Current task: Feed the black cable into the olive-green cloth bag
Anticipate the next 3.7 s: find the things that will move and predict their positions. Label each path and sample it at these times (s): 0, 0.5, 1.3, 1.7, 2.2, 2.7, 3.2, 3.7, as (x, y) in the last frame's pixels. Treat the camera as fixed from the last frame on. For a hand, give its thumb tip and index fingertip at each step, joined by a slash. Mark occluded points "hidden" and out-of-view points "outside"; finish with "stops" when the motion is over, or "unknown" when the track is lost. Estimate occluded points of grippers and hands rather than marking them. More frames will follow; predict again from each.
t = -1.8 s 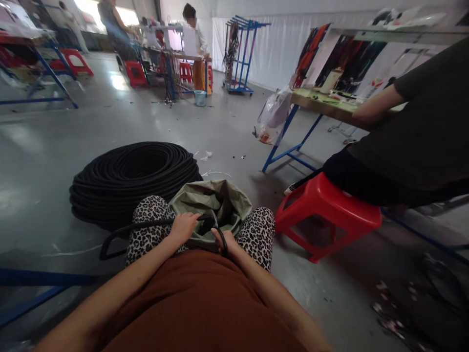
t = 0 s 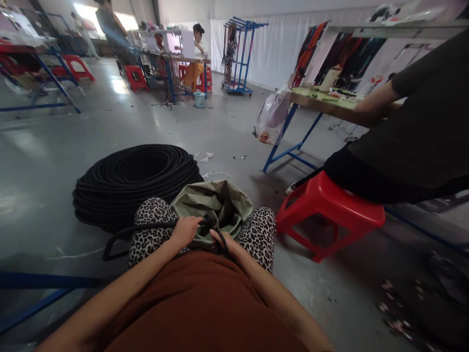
black cable: (204, 222) (204, 221) (204, 221) (205, 217) (199, 212) (201, 213) (202, 216) (204, 220)
left hand: (197, 225)/(203, 221) (199, 225)/(204, 220) (199, 223)/(203, 218) (198, 221)/(202, 215) (192, 218)/(194, 212) (195, 218)/(198, 213) (197, 220)/(199, 215) (198, 225)/(202, 220)

